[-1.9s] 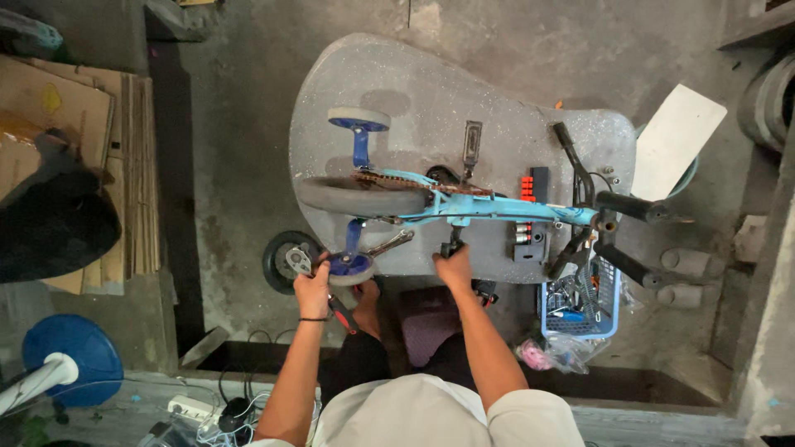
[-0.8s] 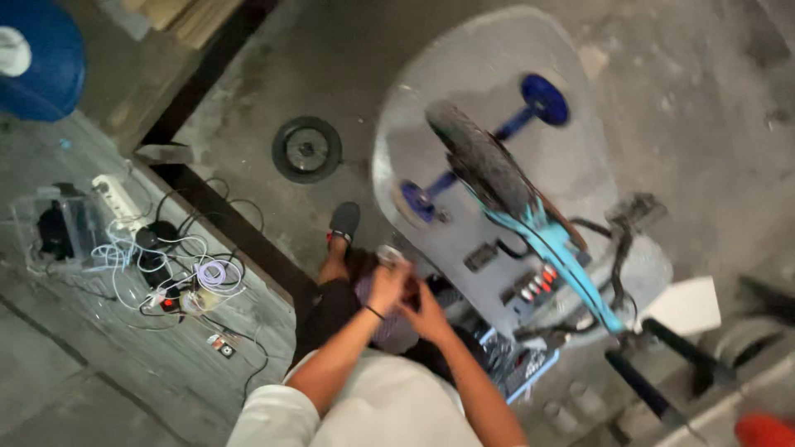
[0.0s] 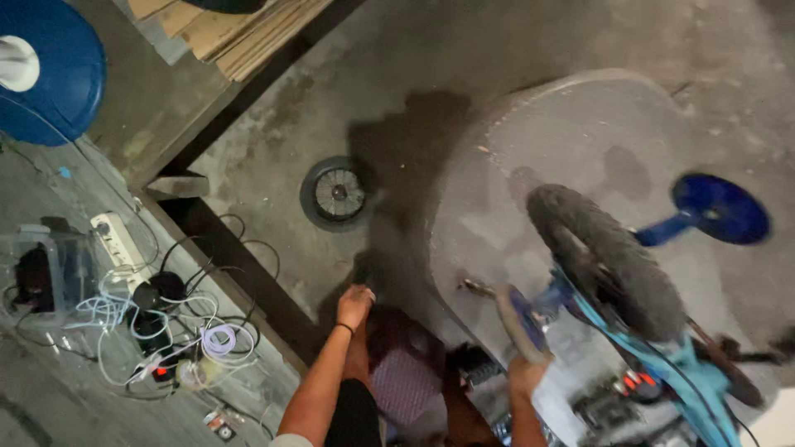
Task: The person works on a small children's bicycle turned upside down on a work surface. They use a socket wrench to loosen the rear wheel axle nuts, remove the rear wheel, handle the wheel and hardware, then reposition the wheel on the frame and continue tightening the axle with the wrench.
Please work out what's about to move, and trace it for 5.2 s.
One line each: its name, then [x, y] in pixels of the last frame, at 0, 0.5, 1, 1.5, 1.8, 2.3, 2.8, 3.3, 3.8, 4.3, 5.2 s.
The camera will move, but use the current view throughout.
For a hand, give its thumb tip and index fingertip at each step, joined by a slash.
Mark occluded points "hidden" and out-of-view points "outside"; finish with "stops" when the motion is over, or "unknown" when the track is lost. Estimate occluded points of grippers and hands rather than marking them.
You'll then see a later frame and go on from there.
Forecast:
small bicycle wheel with black knobby tire: [338, 194] [338, 194] [334, 194] [331, 261] [424, 307] [569, 419] outside outside outside outside outside
ratchet wrench with red and black handle: [514, 347] [543, 337] [543, 337] [521, 329] [512, 328] stops
chrome socket: hidden hidden [536, 302] [555, 311] [572, 323] hidden hidden hidden hidden hidden hidden
left hand: [377, 276]/[376, 275] [356, 239]/[361, 250] [339, 203]/[341, 215] [306, 301]/[297, 278] [368, 408]/[372, 365] outside outside outside outside outside outside
right hand: [530, 331]/[535, 331] [523, 331]/[545, 323] [526, 326]/[540, 328] [479, 385]/[497, 368] [498, 437]/[503, 415] outside outside outside outside outside outside

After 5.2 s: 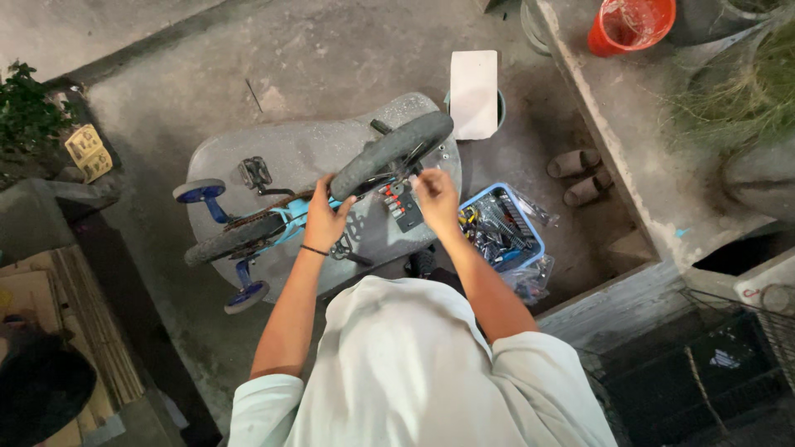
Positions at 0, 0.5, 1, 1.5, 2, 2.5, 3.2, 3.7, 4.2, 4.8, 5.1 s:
small bicycle wheel with black knobby tire: [391, 156] [395, 152] [396, 148] [391, 153] [397, 147] [397, 147] [405, 145] [398, 150] [395, 152] [390, 157] [390, 157]
left hand: [355, 198]/[334, 175] [350, 200]/[332, 174] [350, 193]/[332, 171] [336, 234]/[315, 209] [336, 245]/[320, 221] [341, 244]/[328, 222] [368, 180]/[352, 149] [359, 190]/[341, 163] [354, 199]/[336, 180] [311, 195]/[303, 178] [305, 216]/[299, 201]
right hand: [416, 175]/[424, 166] [405, 183]/[412, 179] [409, 178]/[420, 171] [439, 144]/[441, 102] [431, 238]/[438, 220] [432, 240]/[437, 227] [403, 177]/[414, 166] [402, 179]/[413, 166] [403, 180]/[412, 169] stops

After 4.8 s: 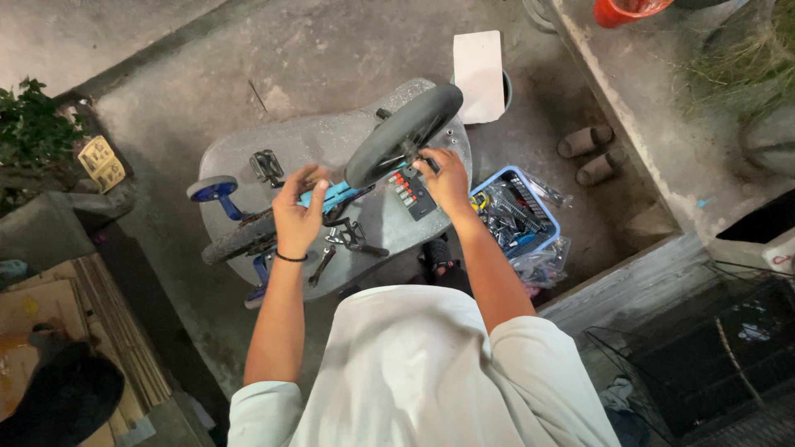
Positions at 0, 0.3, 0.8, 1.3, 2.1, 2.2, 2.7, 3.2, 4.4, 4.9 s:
ratchet wrench with red and black handle: [363, 247] [363, 247] [363, 247] [351, 247] [415, 297] [415, 296] [450, 212] [471, 164] [446, 272] [412, 301]
chrome socket: hidden hidden [322, 234] [313, 229] [373, 280] [380, 276] [426, 189] [417, 169] [423, 256] [385, 291]
left hand: [324, 182]/[314, 166] [318, 205]/[311, 190] [269, 328]/[267, 324] [280, 375]/[275, 369] [376, 283]/[377, 270] [386, 275]/[391, 270] [385, 218]/[366, 198] [358, 187]/[341, 159] [420, 270]/[423, 250] [393, 303]/[392, 289]
right hand: [415, 164]/[422, 153] [415, 166]/[420, 155] [424, 224]/[433, 216] [341, 243]/[339, 226] [429, 298]/[426, 288] [428, 299]/[428, 287] [431, 217]/[436, 200] [428, 192]/[427, 177] [447, 264]/[434, 260] [405, 299]/[402, 296]

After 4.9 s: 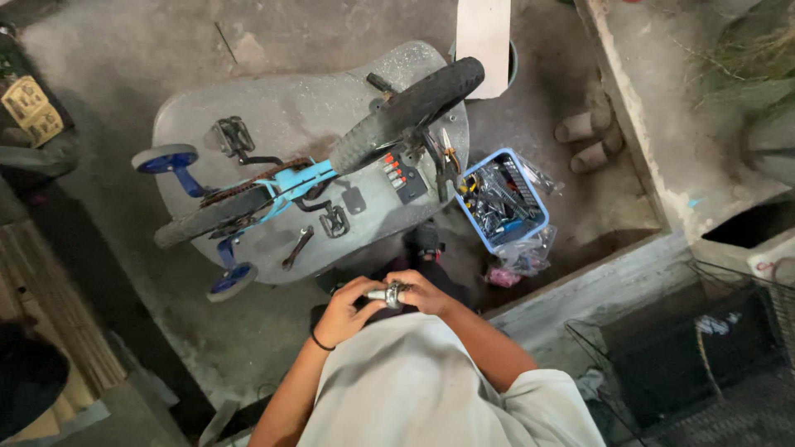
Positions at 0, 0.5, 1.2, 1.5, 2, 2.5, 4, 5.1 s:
ratchet wrench with red and black handle: [400, 294] [394, 241] [427, 219] [422, 211] [382, 213] [365, 237] [367, 215] [367, 215]
chrome socket: [376, 294] [374, 253] [415, 212] [417, 192] [433, 198] hidden hidden hidden
chrome socket: hidden hidden hidden hidden hidden hidden [440, 180] [415, 158]
left hand: [384, 304]/[384, 289] [385, 259]/[378, 238] [404, 214]/[408, 210] [417, 196]/[412, 183] [381, 192]/[377, 186] [371, 191]/[363, 190] [407, 229]/[405, 225] [374, 146]/[364, 102]
right hand: [396, 297]/[392, 293] [382, 230]/[378, 225] [418, 213]/[423, 201] [425, 188]/[426, 181] [428, 194]/[429, 188] [410, 175]/[408, 158] [442, 184]/[442, 167] [408, 160]/[420, 149]

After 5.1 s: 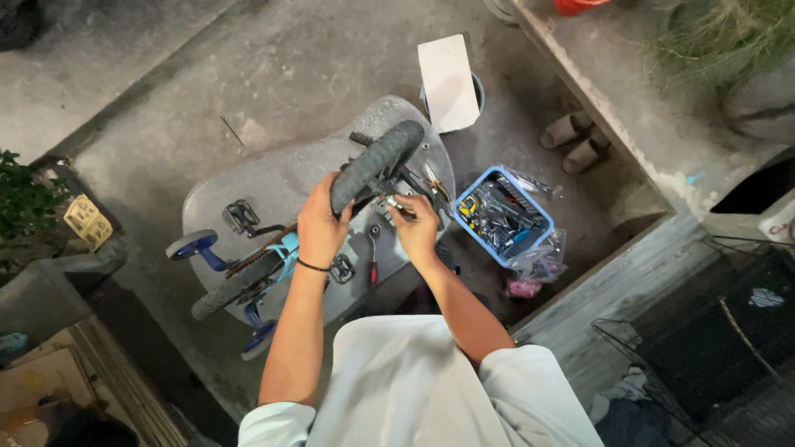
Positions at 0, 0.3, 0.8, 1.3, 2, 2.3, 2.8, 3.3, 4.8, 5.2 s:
chrome socket: [393, 202] [390, 202] [390, 205] [391, 207] [391, 206] [389, 204] [390, 206] [390, 206] [389, 289] [376, 301]
left hand: [351, 203]/[334, 171] [351, 205]/[336, 172] [346, 211]/[335, 178] [346, 214]/[332, 180] [346, 214]/[333, 181] [345, 214]/[330, 183] [343, 213]/[327, 187] [362, 206]/[339, 156] [385, 301]/[383, 282] [377, 310]/[371, 288]
right hand: [388, 205]/[395, 195] [390, 210]/[394, 200] [388, 212]/[393, 202] [388, 212]/[394, 203] [388, 211]/[395, 204] [387, 210]/[392, 204] [385, 210]/[395, 203] [388, 212]/[393, 199] [402, 282]/[397, 273] [394, 303]/[386, 289]

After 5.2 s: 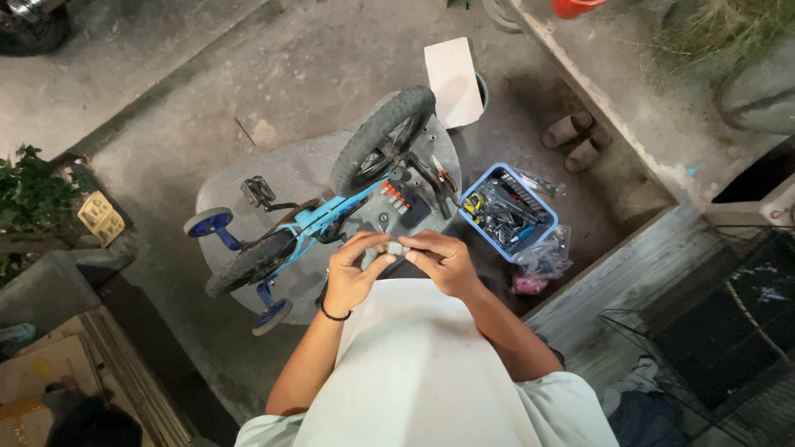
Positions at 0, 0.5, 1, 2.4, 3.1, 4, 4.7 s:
chrome socket: [395, 248] [398, 246] [396, 244] [436, 153] hidden [433, 151] [433, 151]
left hand: [395, 260]/[389, 239] [396, 260]/[390, 241] [395, 258]/[388, 243] [400, 253]/[395, 248] [394, 254]/[389, 250] [412, 242]/[408, 237] [402, 264]/[399, 262]
right hand: [411, 256]/[403, 242] [409, 257]/[404, 238] [406, 251]/[400, 233] [432, 147]/[434, 141] [430, 139]/[435, 117] [453, 193]/[452, 185] [418, 203]/[419, 199]

